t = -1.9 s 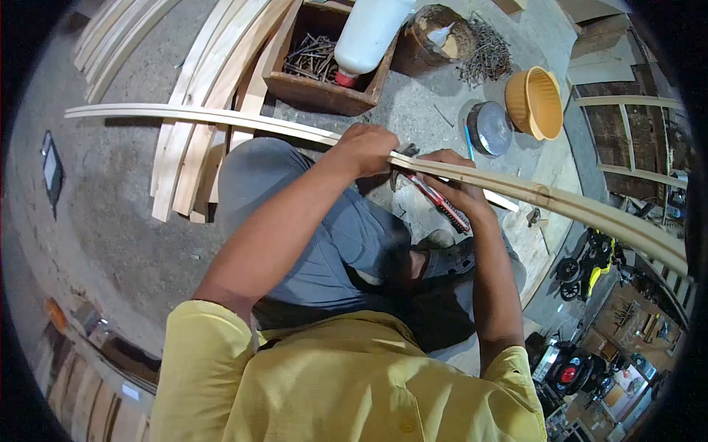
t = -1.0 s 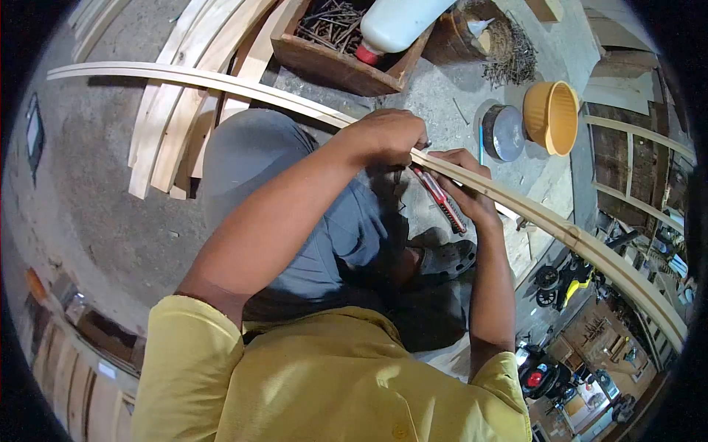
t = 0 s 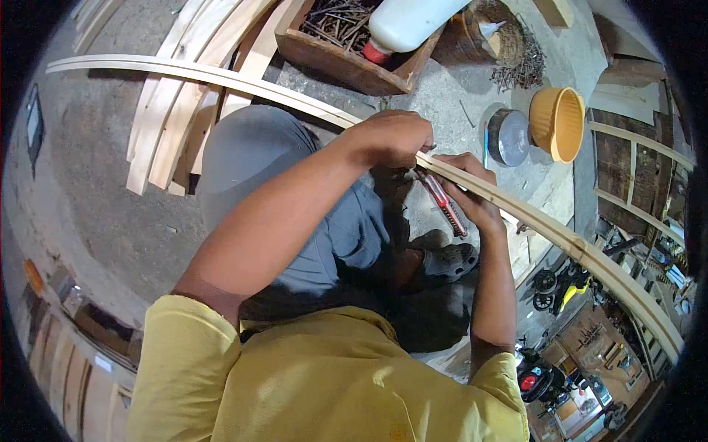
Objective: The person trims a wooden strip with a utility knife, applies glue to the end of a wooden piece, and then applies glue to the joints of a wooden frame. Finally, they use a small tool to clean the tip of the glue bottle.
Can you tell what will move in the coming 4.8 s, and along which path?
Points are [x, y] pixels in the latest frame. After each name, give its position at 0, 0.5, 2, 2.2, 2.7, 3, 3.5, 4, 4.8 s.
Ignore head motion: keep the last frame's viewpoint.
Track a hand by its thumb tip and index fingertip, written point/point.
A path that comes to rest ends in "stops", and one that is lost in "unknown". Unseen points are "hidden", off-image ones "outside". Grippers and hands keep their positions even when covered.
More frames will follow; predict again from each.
short pale wooden strip with grooved end: [559, 234] [560, 241] [559, 247] [560, 248] [560, 250] [563, 248] [567, 249] [571, 254] [572, 253]
left hand: [407, 160]/[417, 153] [405, 158]/[414, 152] [406, 161]/[417, 152] [406, 161]/[414, 152] [407, 158]/[412, 153] [411, 153]/[417, 146] [420, 151]/[417, 146] [415, 153]/[412, 148] [406, 159]/[414, 153]

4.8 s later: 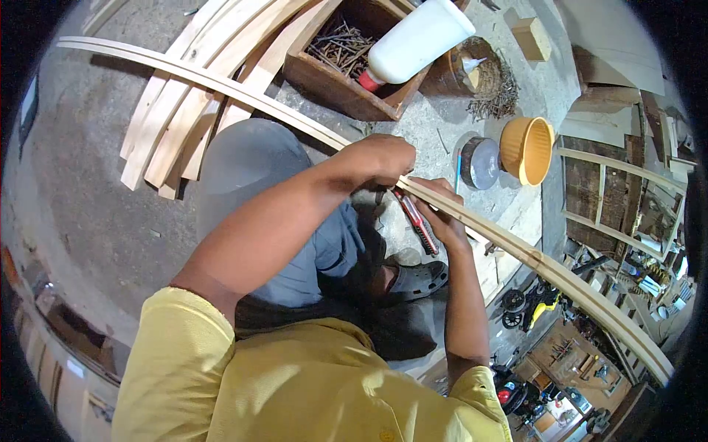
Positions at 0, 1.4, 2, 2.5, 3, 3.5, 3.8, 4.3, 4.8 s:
short pale wooden strip with grooved end: [538, 261] [543, 321] [464, 400] [423, 336] [291, 246] [230, 223] [248, 182] [256, 160] outside
white glue bottle with red nozzle: [415, 43] [415, 43] [415, 43] [415, 43] [415, 43] [416, 41] [443, 34] [525, 76] hidden
left hand: [387, 180]/[394, 175] [412, 191]/[420, 180] [456, 304]/[453, 306] [342, 176]/[372, 209] [30, 187]/[109, 191] [17, 223]/[110, 176] [55, 129]/[158, 104] [88, 68]/[187, 66] unknown
right hand: [416, 199]/[415, 182] [441, 246]/[446, 229] [431, 328]/[449, 310] [407, 283]/[433, 249] [452, 386]/[445, 352] [414, 10]/[478, 20] [442, 6]/[500, 15] [558, 56]/[546, 45] unknown

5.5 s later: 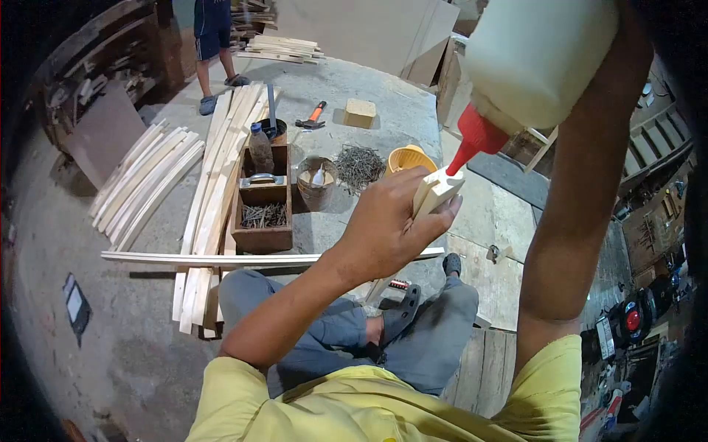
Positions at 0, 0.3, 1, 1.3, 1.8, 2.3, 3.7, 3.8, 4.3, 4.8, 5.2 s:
short pale wooden strip with grooved end: [412, 227] [416, 229] [419, 229] [423, 238] [423, 238] [423, 238] [435, 238] stops
white glue bottle with red nozzle: [537, 55] [538, 63] [531, 70] [531, 81] [543, 103] [547, 103] [546, 86] [557, 82] [549, 82] [545, 87] [537, 87]
left hand: [449, 209]/[440, 200] [454, 209]/[443, 204] [460, 211]/[449, 200] [507, 98]/[481, 53] unknown

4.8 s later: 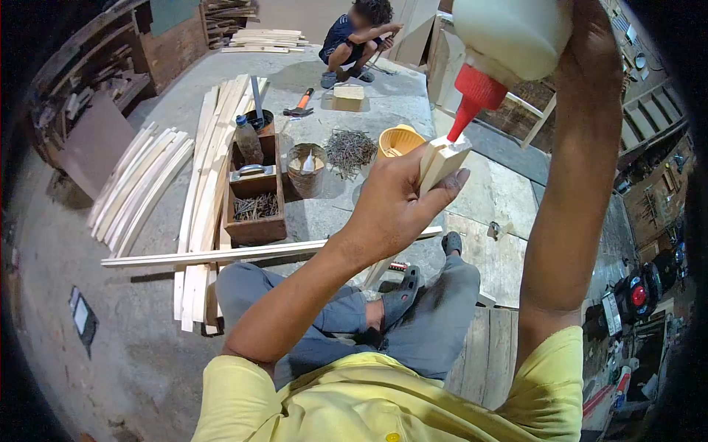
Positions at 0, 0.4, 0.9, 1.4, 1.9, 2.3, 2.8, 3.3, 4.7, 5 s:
white glue bottle with red nozzle: [511, 28] [505, 32] [520, 34] [543, 18] [543, 21] [545, 18] [545, 18] [547, 21] [518, 33] [527, 37]

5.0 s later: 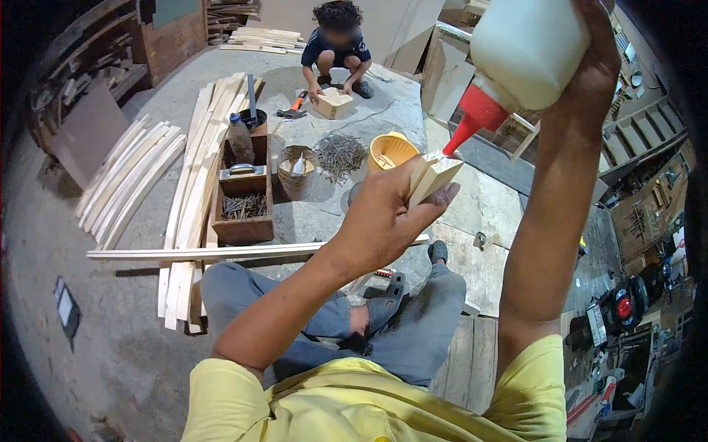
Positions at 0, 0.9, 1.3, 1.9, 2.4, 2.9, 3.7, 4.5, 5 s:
short pale wooden strip with grooved end: [402, 221] [393, 213] [260, 204] [286, 203] [292, 206] [292, 206] [292, 206] hidden hidden
white glue bottle with red nozzle: [528, 52] [555, 53] [537, 157] [499, 197] [425, 234] [440, 281] [521, 197] [582, 121] [545, 163]
left hand: [451, 192]/[438, 189] [427, 185]/[419, 171] [190, 146]/[201, 148] [223, 185]/[226, 197] [373, 279]/[367, 220] [443, 262]/[443, 255] [524, 205]/[519, 203] [591, 138]/[583, 131] [552, 172]/[544, 167]

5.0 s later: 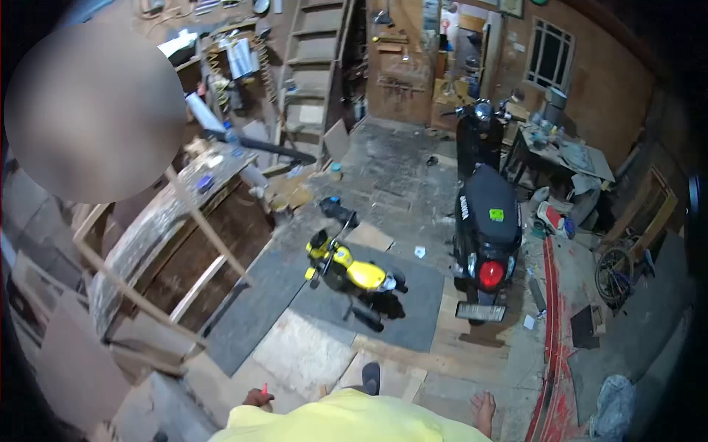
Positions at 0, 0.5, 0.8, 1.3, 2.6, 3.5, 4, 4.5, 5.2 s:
white glue bottle with red nozzle: [260, 402] [348, 245] [353, 264] [360, 181] [356, 103] [366, 93] hidden hidden [367, 99]
left hand: [273, 397]/[264, 398] [361, 228]/[352, 230] [365, 254]/[355, 260] [366, 174]/[363, 179] [358, 101]/[356, 103] [364, 90]/[363, 93] [366, 91]/[364, 90] [368, 85]/[366, 86] [365, 97]/[361, 99]
right hand: [485, 395]/[478, 392] [521, 298]/[519, 299] [504, 198]/[504, 198] [466, 179]/[468, 179] [414, 105]/[412, 104] [409, 84]/[408, 85] [405, 90]/[405, 92] [397, 49]/[396, 50] [400, 36]/[401, 35]

